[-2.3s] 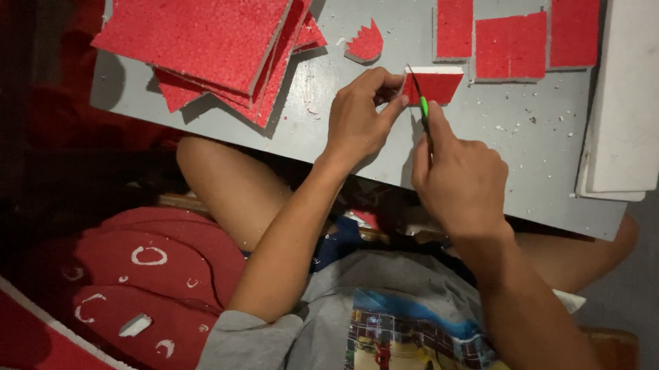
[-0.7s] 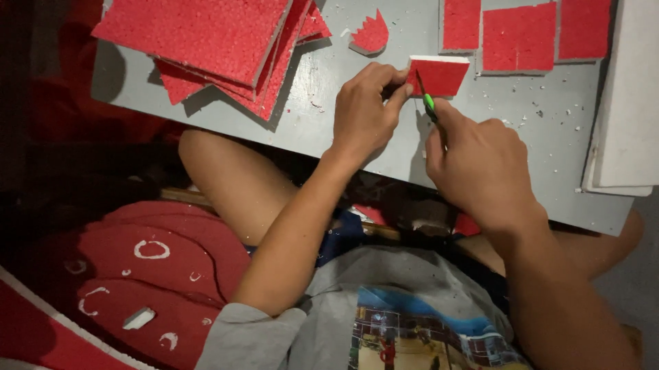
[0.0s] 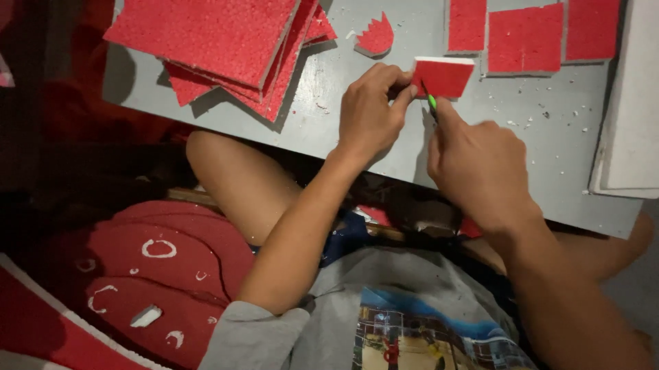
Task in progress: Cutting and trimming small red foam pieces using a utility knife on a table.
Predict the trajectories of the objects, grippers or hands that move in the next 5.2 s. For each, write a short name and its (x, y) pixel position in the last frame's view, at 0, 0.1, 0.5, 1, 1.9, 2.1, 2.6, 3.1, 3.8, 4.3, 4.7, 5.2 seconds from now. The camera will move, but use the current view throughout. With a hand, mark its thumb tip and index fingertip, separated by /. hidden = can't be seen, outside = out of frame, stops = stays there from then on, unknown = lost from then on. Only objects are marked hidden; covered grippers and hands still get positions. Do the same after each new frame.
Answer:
green utility knife: (432, 104) (426, 94) (425, 98) (442, 133) (476, 78) (481, 79) (505, 84) (465, 87) (443, 78) (445, 71) (444, 76) (443, 83)
small red foam piece with white edge: (443, 78) (442, 77) (441, 77) (445, 75) (451, 72) (454, 63) (457, 62) (455, 61) (457, 60) (460, 64) (460, 68) (454, 67)
left hand: (414, 89)/(410, 90) (413, 89)/(408, 92) (414, 87)/(407, 92) (415, 87)/(412, 81) (441, 86)/(416, 66) (429, 78)/(425, 46) (433, 69)/(425, 60) (431, 67)/(429, 63) (433, 69)/(430, 65) (434, 73)/(431, 69) (436, 69)/(431, 72) (428, 76)/(424, 74)
right hand: (441, 132)/(440, 110) (437, 121)/(434, 96) (434, 131)/(434, 94) (453, 163)/(448, 131) (461, 90)/(465, 74) (475, 92)/(470, 69) (506, 89)/(474, 122) (466, 111)/(461, 88) (443, 107)/(451, 71) (442, 106)/(452, 76) (445, 114)/(441, 63) (461, 133)/(451, 88)

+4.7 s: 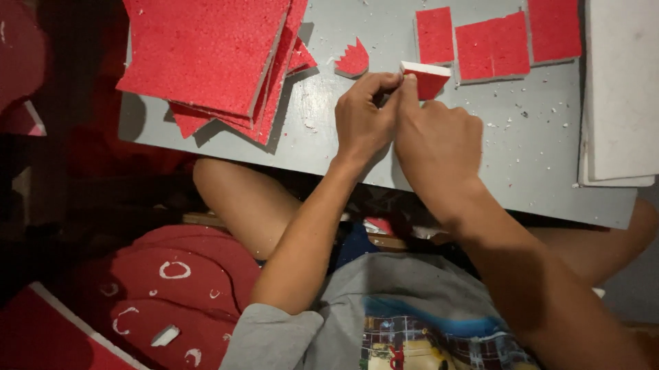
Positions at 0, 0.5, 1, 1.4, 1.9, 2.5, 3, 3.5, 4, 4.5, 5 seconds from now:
green utility knife: (416, 89) (414, 96) (424, 99) (417, 97) (406, 81) (426, 99) (449, 68) (452, 71) (446, 68) (416, 89) (414, 89)
small red foam piece with white edge: (426, 81) (422, 80) (423, 78) (422, 78) (421, 73) (417, 79) (421, 84) (424, 88) (419, 87) (415, 72) (417, 73)
left hand: (407, 84)/(404, 87) (402, 90)/(399, 88) (403, 88)/(400, 86) (402, 89)/(400, 86) (399, 91)/(400, 87) (400, 89)/(397, 89) (408, 90)/(407, 67) (443, 184)/(428, 180) (406, 92)/(398, 76) (398, 75)/(391, 69) (398, 76)/(388, 68)
right hand: (423, 123)/(414, 77) (436, 139)/(422, 100) (427, 124)/(430, 84) (423, 122)/(421, 84) (417, 96)/(414, 100) (442, 130)/(423, 95) (432, 87)/(435, 69) (436, 87)/(440, 77) (434, 81)/(435, 77) (420, 116)/(419, 82) (416, 116)/(417, 83)

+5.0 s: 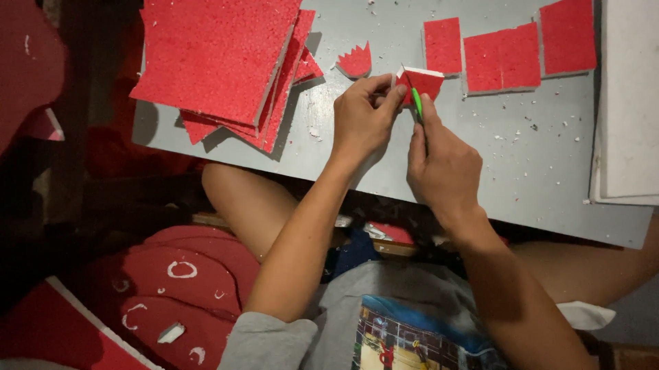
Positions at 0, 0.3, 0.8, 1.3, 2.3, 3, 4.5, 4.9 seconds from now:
green utility knife: (417, 102) (418, 105) (413, 98) (412, 98) (428, 108) (417, 109) (417, 73) (461, 157)
small red foam piece with white edge: (420, 86) (421, 90) (421, 90) (420, 91) (418, 92) (419, 95) (410, 95) (416, 89)
left hand: (401, 89)/(393, 80) (401, 91)/(395, 81) (401, 95)/(397, 88) (402, 99)/(396, 93) (401, 97)/(398, 94) (400, 102)/(401, 98) (402, 98)/(403, 87) (397, 93)/(391, 69)
right hand: (419, 129)/(420, 96) (421, 135)/(425, 103) (419, 129)/(426, 107) (422, 135)/(429, 124) (431, 133)/(433, 95) (416, 135)/(427, 104) (411, 90)/(410, 84) (441, 169)/(432, 154)

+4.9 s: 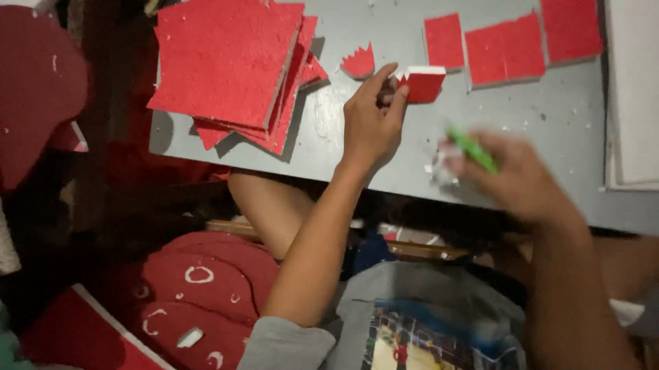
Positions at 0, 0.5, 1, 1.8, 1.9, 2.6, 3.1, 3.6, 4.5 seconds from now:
green utility knife: (471, 149) (491, 134) (442, 94) (425, 100) (424, 99) (420, 101) (423, 102) (415, 93) (465, 106)
left hand: (402, 89)/(396, 67) (406, 87)/(395, 71) (409, 85)/(396, 72) (406, 76)/(398, 74) (407, 76)/(398, 74) (408, 77)/(399, 76) (408, 83)/(398, 77) (407, 90)/(398, 82) (404, 93)/(397, 82)
right hand: (451, 161)/(441, 148) (493, 145)/(468, 134) (444, 119)/(441, 91) (428, 125)/(427, 91) (428, 125)/(427, 91) (427, 128)/(426, 94) (429, 132)/(431, 97) (424, 134)/(430, 96) (469, 129)/(461, 101)

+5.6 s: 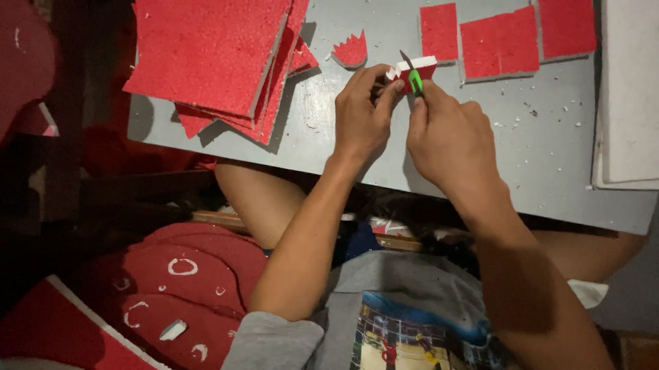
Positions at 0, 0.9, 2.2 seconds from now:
green utility knife: (415, 82) (464, 80) (426, 92)
right hand: (423, 103)/(420, 107) (476, 100)/(465, 94) (428, 115)/(429, 85)

